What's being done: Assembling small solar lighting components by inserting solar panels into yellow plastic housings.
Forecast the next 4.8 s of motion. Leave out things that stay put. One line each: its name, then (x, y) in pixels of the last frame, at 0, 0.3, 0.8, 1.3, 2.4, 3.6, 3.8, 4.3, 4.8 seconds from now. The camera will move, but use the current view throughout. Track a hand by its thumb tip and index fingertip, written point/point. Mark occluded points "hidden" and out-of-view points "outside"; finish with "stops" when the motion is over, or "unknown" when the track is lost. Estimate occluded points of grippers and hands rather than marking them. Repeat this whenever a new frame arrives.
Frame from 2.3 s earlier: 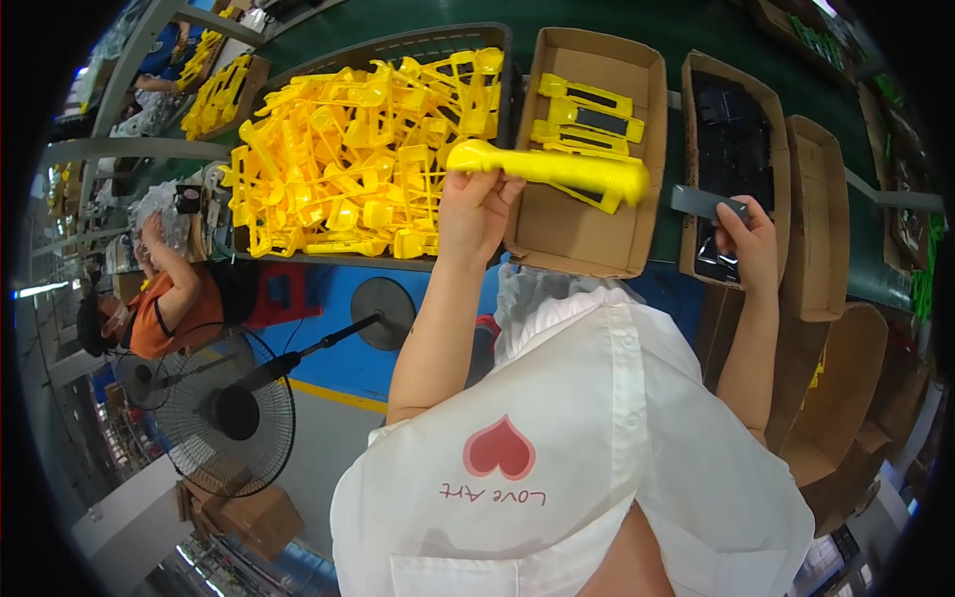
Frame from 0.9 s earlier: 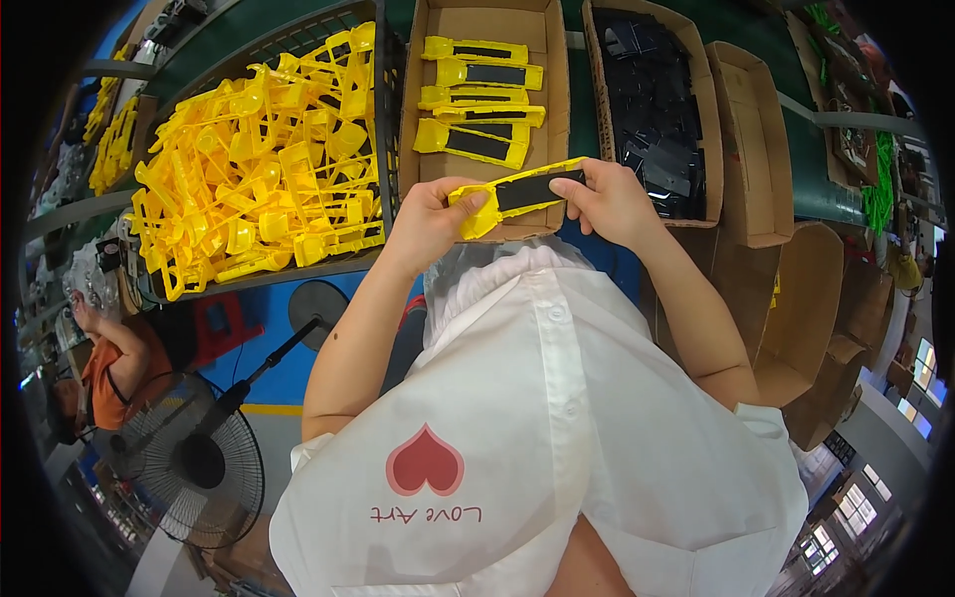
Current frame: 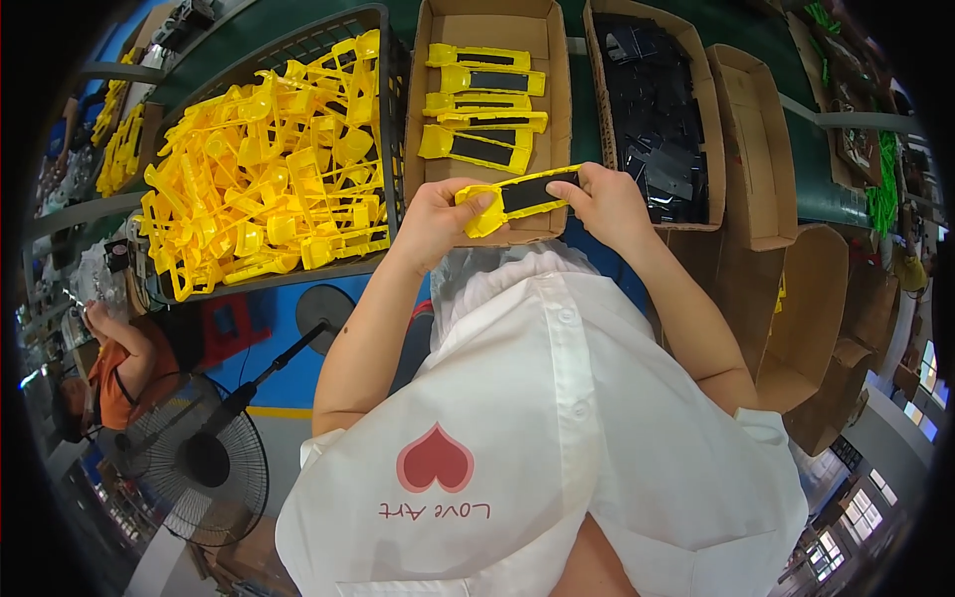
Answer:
yellow plastic housing: (522, 196) (519, 206) (548, 198) (482, 149) (473, 138) stops
black solar panel: (539, 191) (529, 201) (559, 195) (489, 150) (486, 141) stops
yellow plastic housing: hidden hidden hidden hidden (243, 173) (520, 116) (547, 145) (525, 161) (485, 122)
black solar panel: hidden hidden hidden (647, 169) (569, 130) (514, 153) (490, 153) (495, 153) (508, 175)
left hand: (489, 195)/(496, 197) (481, 207)/(487, 204) (533, 199)/(511, 198) (456, 157)/(456, 156) (281, 211)/(277, 195) (472, 183)/(475, 150) (476, 203)/(482, 173) (471, 214)/(470, 191) (457, 189)/(457, 171)
right hand: (553, 190)/(579, 192) (550, 191)/(584, 192) (529, 210)/(566, 180) (645, 180)/(657, 169) (568, 127)/(557, 118) (529, 168)/(522, 167) (527, 173)/(521, 169) (535, 170)/(528, 169) (529, 182)/(522, 184)

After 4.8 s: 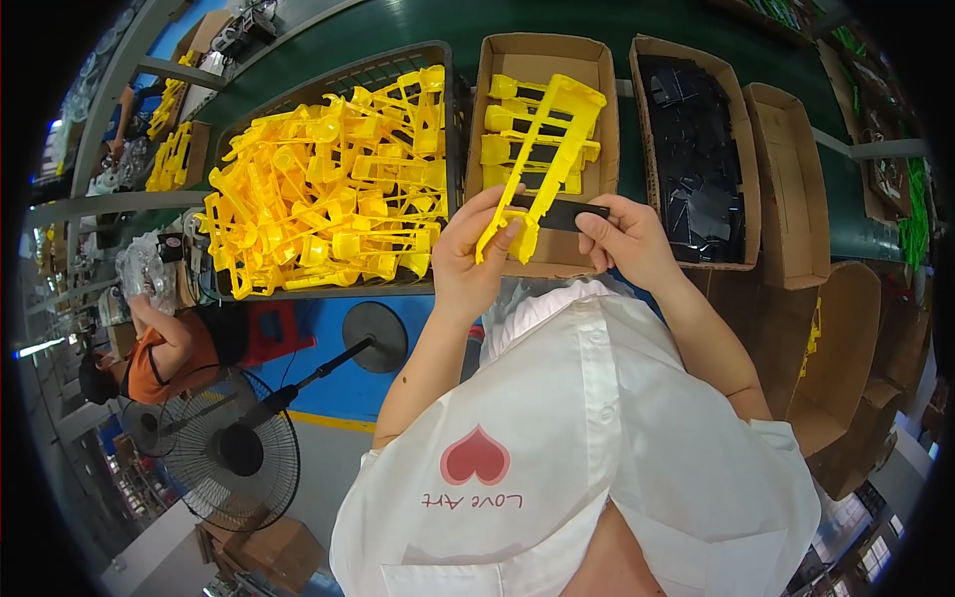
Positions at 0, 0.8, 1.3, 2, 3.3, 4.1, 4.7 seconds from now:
yellow plastic housing: (543, 164) (503, 161) (533, 223) (550, 211) (513, 185) (564, 220) (564, 220)
black solar panel: (561, 213) (581, 203) (564, 218) (562, 207) (510, 177) (551, 225) (551, 225)
yellow plastic housing: hidden hidden hidden hidden hidden (379, 213) (436, 166)
black solar panel: hidden hidden hidden hidden (686, 211) (693, 210) (648, 179)
left hand: (517, 223)/(517, 207) (482, 220)/(490, 200) (508, 220)/(514, 216) (522, 216)/(526, 209) (513, 172)/(519, 196) (345, 259)/(348, 217) (450, 208)/(464, 193)
right hand: (579, 221)/(574, 222) (602, 201)/(600, 212) (586, 212)/(594, 222) (587, 205)/(623, 191) (687, 217)/(701, 198) (688, 204)/(688, 197) (635, 181)/(628, 182)

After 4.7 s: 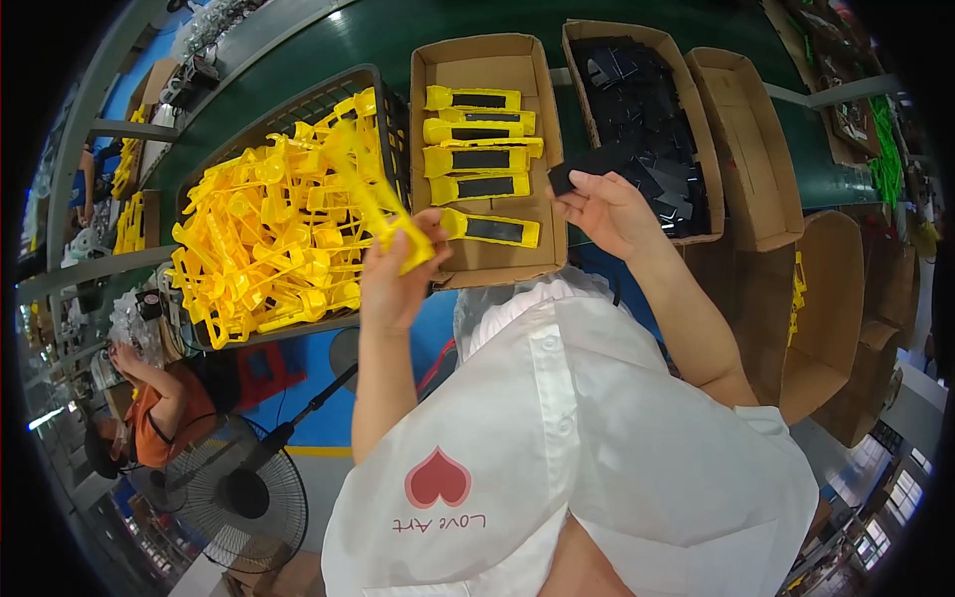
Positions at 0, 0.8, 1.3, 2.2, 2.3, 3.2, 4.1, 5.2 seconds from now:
yellow plastic housing: (373, 194) (443, 165) (520, 199) (515, 214) (463, 189) (353, 200) (486, 246) (494, 257)
black solar panel: (589, 167) (524, 193) (493, 176) (522, 187) (543, 195) hidden (530, 226) (495, 257)
left hand: (394, 233)/(405, 215) (468, 217)/(482, 195) (481, 234)/(496, 195) (474, 249)/(493, 224) (464, 238)/(461, 218) (417, 238)/(448, 267) (485, 236)/(489, 230) (477, 253)/(476, 235)
right hand: (576, 171)/(569, 174) (549, 194)/(545, 182) (536, 207)/(527, 208) (561, 205)/(555, 206) (558, 201)/(556, 206) unknown

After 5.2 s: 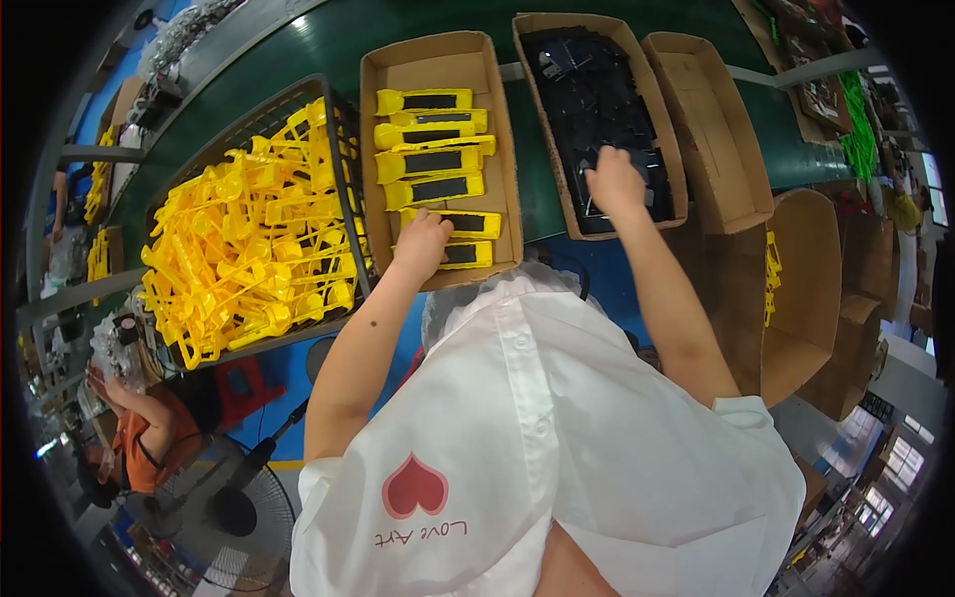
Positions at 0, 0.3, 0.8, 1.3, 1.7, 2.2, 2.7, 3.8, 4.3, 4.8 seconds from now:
yellow plastic housing: (455, 224) (459, 187) (437, 190) stops
black solar panel: (463, 222) (468, 181) (460, 182) stops
yellow plastic housing: (452, 255) (455, 213) stops
black solar panel: (460, 255) (467, 209) (456, 213) stops
yellow plastic housing: hidden hidden hidden (221, 256) (405, 189) (379, 199) (370, 209) (383, 183) (396, 180) (357, 185)
black solar panel: hidden hidden hidden (550, 175) (493, 167) (465, 190) (463, 190) (468, 194) (484, 197) (446, 179)
left hand: (442, 252)/(440, 235) (461, 199)/(454, 189) (287, 266)/(284, 260) (252, 284)/(244, 272) (450, 217)/(464, 196) (419, 218)/(436, 205) (419, 226)/(434, 212) (438, 218)/(440, 203) (451, 220)/(447, 206) (395, 203)/(407, 198)
right hand: (581, 175)/(598, 162) (604, 166)/(622, 151) (642, 152)/(644, 152) (538, 185)/(522, 193) (483, 177)/(475, 172) (493, 180)/(489, 148) (489, 177)/(473, 161) (503, 185)/(513, 181) (523, 188)/(535, 191) (509, 226)/(520, 222)

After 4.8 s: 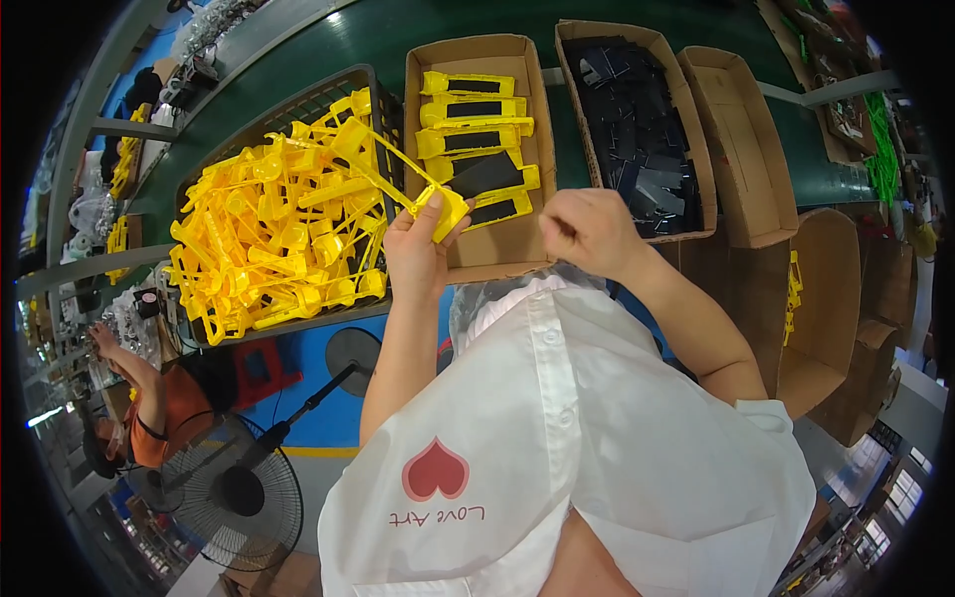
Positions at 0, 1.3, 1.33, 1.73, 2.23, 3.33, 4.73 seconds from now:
yellow plastic housing: (397, 176) (506, 227) (506, 226) (509, 223) (516, 228) (541, 216) (540, 233)
black solar panel: (485, 176) (525, 219) (526, 218) (528, 217) (524, 223) (561, 211) (553, 229)
left hand: (434, 196)/(445, 192) (474, 227)/(479, 226) (473, 226)/(479, 225) (477, 225)/(482, 224) (482, 234)/(477, 225) (467, 238)/(455, 194) (564, 227)/(541, 219)
right hand: (546, 226)/(557, 222) (543, 213)/(562, 219) (544, 209)/(563, 215) (550, 208)/(566, 215) (542, 213)/(567, 208) (600, 238)/(611, 202) (601, 252)/(597, 224)

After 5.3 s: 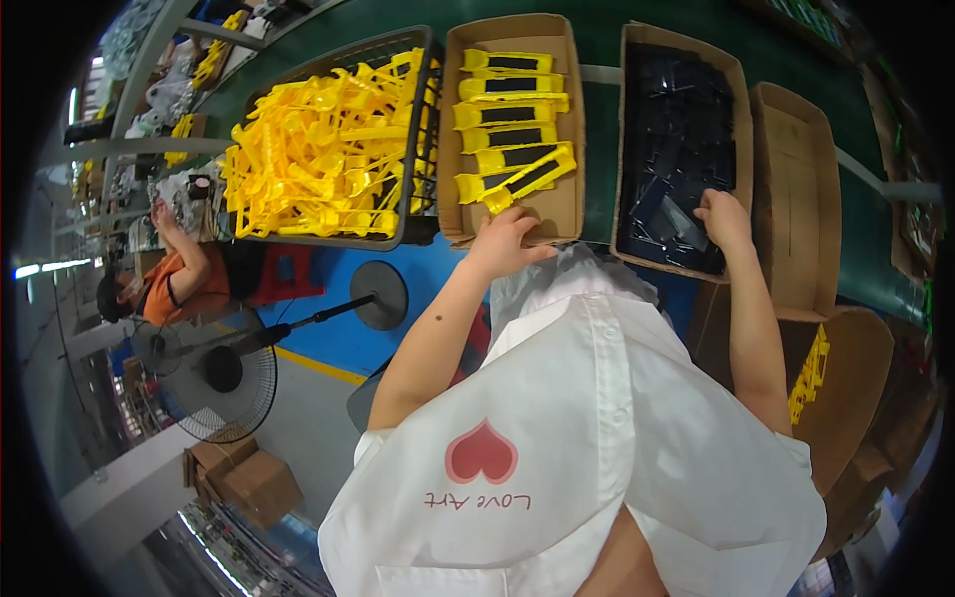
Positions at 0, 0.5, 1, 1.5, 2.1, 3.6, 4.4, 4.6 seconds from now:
yellow plastic housing: hidden hidden (365, 149) (461, 149) (486, 202) (529, 210) (493, 209) (493, 209)
black solar panel: (686, 222) (582, 191) (526, 191) (516, 165) (499, 197) (540, 208) (498, 210) (498, 210)
left hand: (544, 246)/(531, 224) (371, 174)/(370, 162) (337, 171)/(337, 167) (435, 186)/(464, 179) (449, 204)/(458, 196) (525, 210)/(506, 209) (380, 201)/(385, 192) (358, 202)/(359, 199)
right hand: (698, 210)/(706, 205) (593, 212)/(598, 197) (530, 209)/(536, 208) (489, 175)/(490, 159) (515, 196)/(530, 207) (531, 211)/(565, 197) (654, 217)/(661, 193) (658, 221)/(664, 186)

